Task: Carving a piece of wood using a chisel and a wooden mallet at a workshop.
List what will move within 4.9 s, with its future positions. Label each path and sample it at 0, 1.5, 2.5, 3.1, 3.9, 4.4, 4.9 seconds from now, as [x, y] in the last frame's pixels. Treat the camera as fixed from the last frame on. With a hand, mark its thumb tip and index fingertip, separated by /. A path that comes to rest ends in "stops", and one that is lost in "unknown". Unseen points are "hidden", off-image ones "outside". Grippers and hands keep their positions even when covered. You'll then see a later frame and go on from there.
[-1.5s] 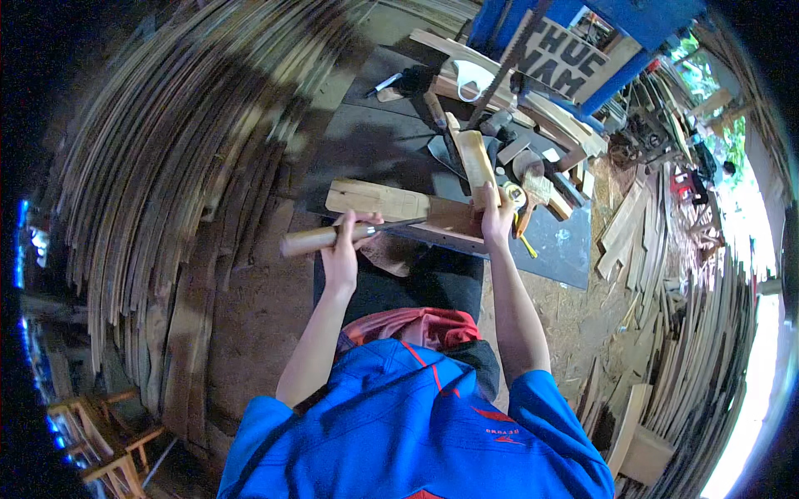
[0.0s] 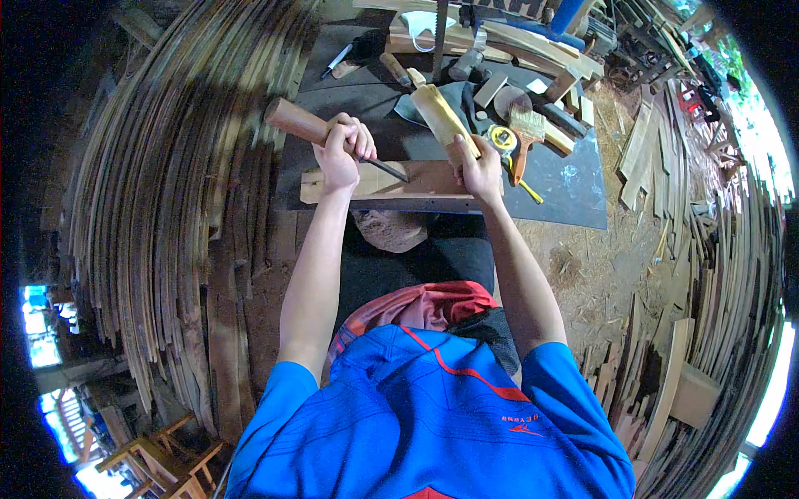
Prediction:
wooden-handled chisel: [320, 132] [319, 138] [325, 145] [325, 142] [400, 132] [426, 116] [425, 127]
pale wooden block mallet: [444, 122] [442, 127] [441, 129] [438, 131] [460, 120] [604, 10] [564, 18]
left hand: [351, 123]/[347, 140] [351, 127]/[345, 147] [353, 130]/[354, 152] [358, 131]/[354, 148] [424, 133]/[420, 143] [446, 126]/[431, 146] [447, 131]/[436, 151]
right hand: [456, 138]/[460, 144] [452, 144]/[457, 148] [454, 146]/[458, 149] [450, 146]/[455, 147] [479, 139]/[470, 142] [622, 72]/[614, 60] [582, 71]/[600, 70]

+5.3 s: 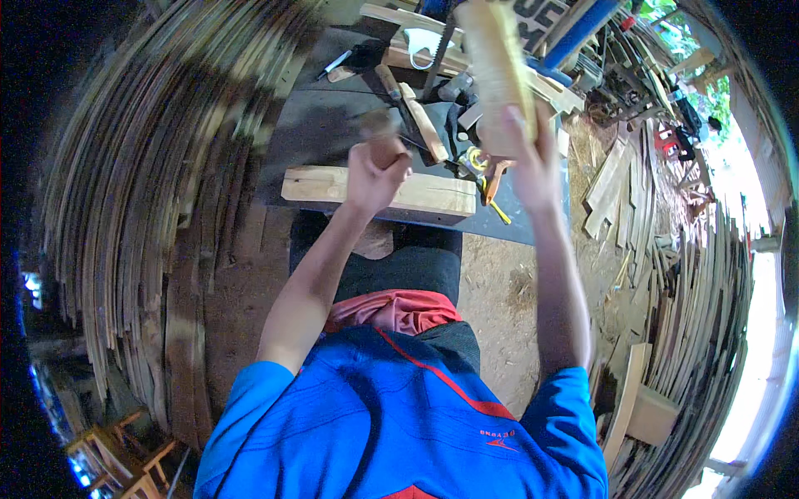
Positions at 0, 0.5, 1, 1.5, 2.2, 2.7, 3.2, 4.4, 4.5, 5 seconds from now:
wooden-handled chisel: [386, 150] [314, 235] [336, 150] [368, 128] [369, 135] [315, 220] [339, 128] [338, 132] [337, 131] [355, 168]
pale wooden block mallet: [499, 75] [435, 135] [432, 137] [474, 105] [559, 78] [440, 137] [435, 140] stops
left hand: [410, 157]/[402, 172] [342, 214]/[351, 221] [371, 155]/[363, 169] [392, 140]/[381, 157] [400, 153]/[386, 170] [352, 206]/[347, 219] [367, 130]/[356, 148] [365, 123]/[364, 149] [365, 122]/[364, 148] [383, 147]/[380, 169]
right hand: [510, 109]/[501, 103] [444, 150]/[439, 157] [442, 153]/[438, 158] [479, 120]/[478, 116] [546, 70]/[524, 63] [448, 156]/[441, 159] [445, 156]/[442, 159] stops

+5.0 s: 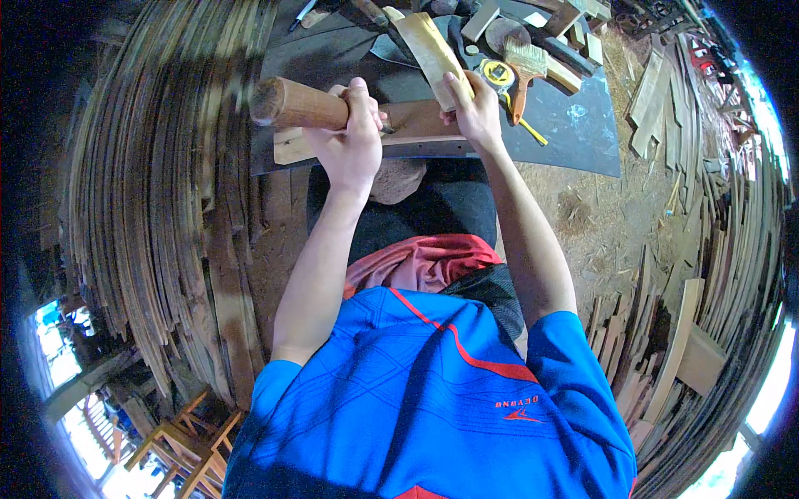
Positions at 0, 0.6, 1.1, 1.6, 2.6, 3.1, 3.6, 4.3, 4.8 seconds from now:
wooden-handled chisel: [332, 112] [302, 163] [356, 84] [416, 22] [400, 22] [397, 20] [395, 23] [425, 29] [438, 33]
pale wooden block mallet: [434, 60] [433, 59] [429, 57] [449, 70] [445, 65] [446, 63] [444, 63] [466, 55] hidden
left hand: [360, 80]/[364, 105] [329, 125]/[335, 143] [396, 79]/[394, 96] [436, 25]/[407, 43] [424, 21]/[395, 49] [420, 11]/[396, 41] [425, 26]/[410, 57] [446, 44]/[419, 58] [461, 51]/[430, 59]
right hand: [446, 75]/[448, 79] [443, 76]/[448, 80] [444, 74]/[445, 78] [454, 71]/[449, 79] [453, 70]/[447, 79] [455, 70]/[450, 78] [454, 71]/[450, 80] [488, 60]/[477, 66] [638, 14]/outside

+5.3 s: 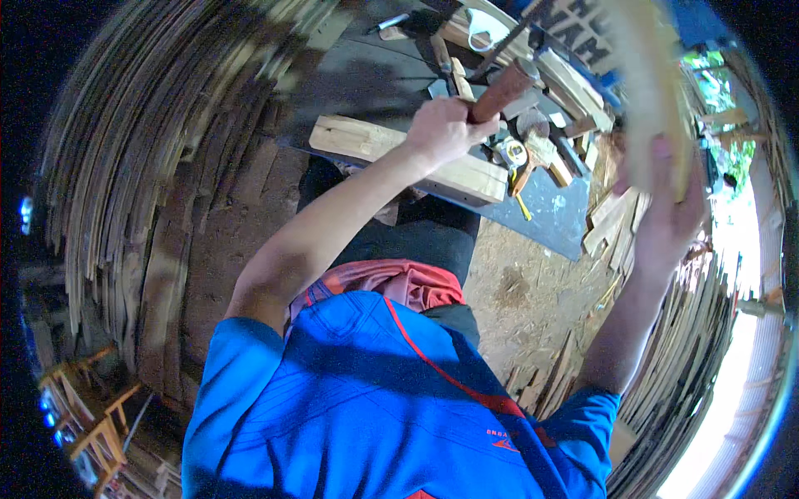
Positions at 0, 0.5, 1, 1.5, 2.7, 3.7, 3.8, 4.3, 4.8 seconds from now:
wooden-handled chisel: [486, 109] [431, 74] [428, 76] [451, 87] [453, 85] [476, 87] [478, 86] [463, 92] [459, 97]
pale wooden block mallet: [654, 100] [631, 121] [480, 120] [480, 122] [478, 120] [485, 129] [486, 130] [480, 123] [480, 124]
left hand: [499, 126]/[466, 128] [462, 82]/[452, 98] [448, 89]/[442, 82] [473, 102]/[468, 96] [472, 96]/[468, 100] [497, 106]/[481, 93] [500, 105]/[487, 94] [490, 95]/[487, 91] [490, 87]/[488, 86]
right hand: [658, 139]/[654, 126] [629, 140]/[624, 122] [483, 138]/[476, 141] [484, 138]/[478, 141] [483, 139]/[477, 142] [490, 141]/[479, 142] [491, 142]/[482, 143] [483, 139]/[477, 141] [483, 140]/[479, 141]

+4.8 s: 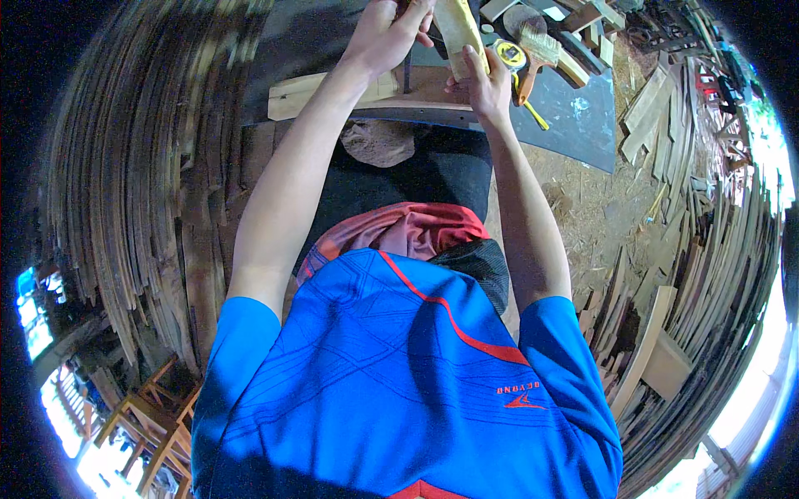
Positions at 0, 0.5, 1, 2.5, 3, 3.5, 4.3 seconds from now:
wooden-handled chisel: [404, 7] outside [421, 8] outside outside outside outside
pale wooden block mallet: [459, 34] [457, 30] outside [458, 33] [450, 32] [451, 30] [457, 37]
left hand: outside outside [444, 19]/[434, 1] outside/[394, 11] outside/[387, 8] outside/[400, 5] outside/[438, 13]
right hand: [468, 50]/[466, 53] [465, 48]/[462, 52] outside [470, 51]/[466, 54] [464, 47]/[458, 56] stops

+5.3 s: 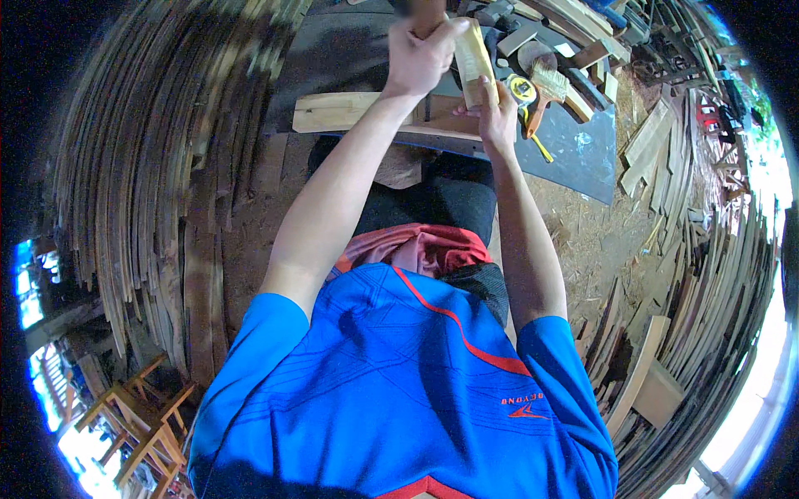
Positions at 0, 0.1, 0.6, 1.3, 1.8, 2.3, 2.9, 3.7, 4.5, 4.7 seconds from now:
wooden-handled chisel: [424, 25] [414, 24] [424, 26] [431, 33] [449, 35] [458, 33] [362, 49] [325, 54] [334, 55] [350, 51]
pale wooden block mallet: [474, 65] [473, 64] [474, 65] [489, 56] [574, 37] [683, 63] [518, 41] [486, 55] stops
left hand: [465, 27]/[451, 48] [450, 21]/[436, 45] [462, 25]/[448, 46] [468, 37]/[461, 51] [483, 42]/[472, 58] [490, 44]/[473, 61] [399, 35]/[386, 51] [351, 31]/[348, 62] [365, 34]/[355, 63] [386, 32]/[372, 57]
right hand: [484, 79]/[476, 84] [483, 78]/[476, 82] [484, 79]/[476, 86] [499, 75]/[481, 77] [549, 46]/[573, 34] [668, 50]/[665, 39] [513, 59]/[511, 57] [486, 72]/[485, 77] stops

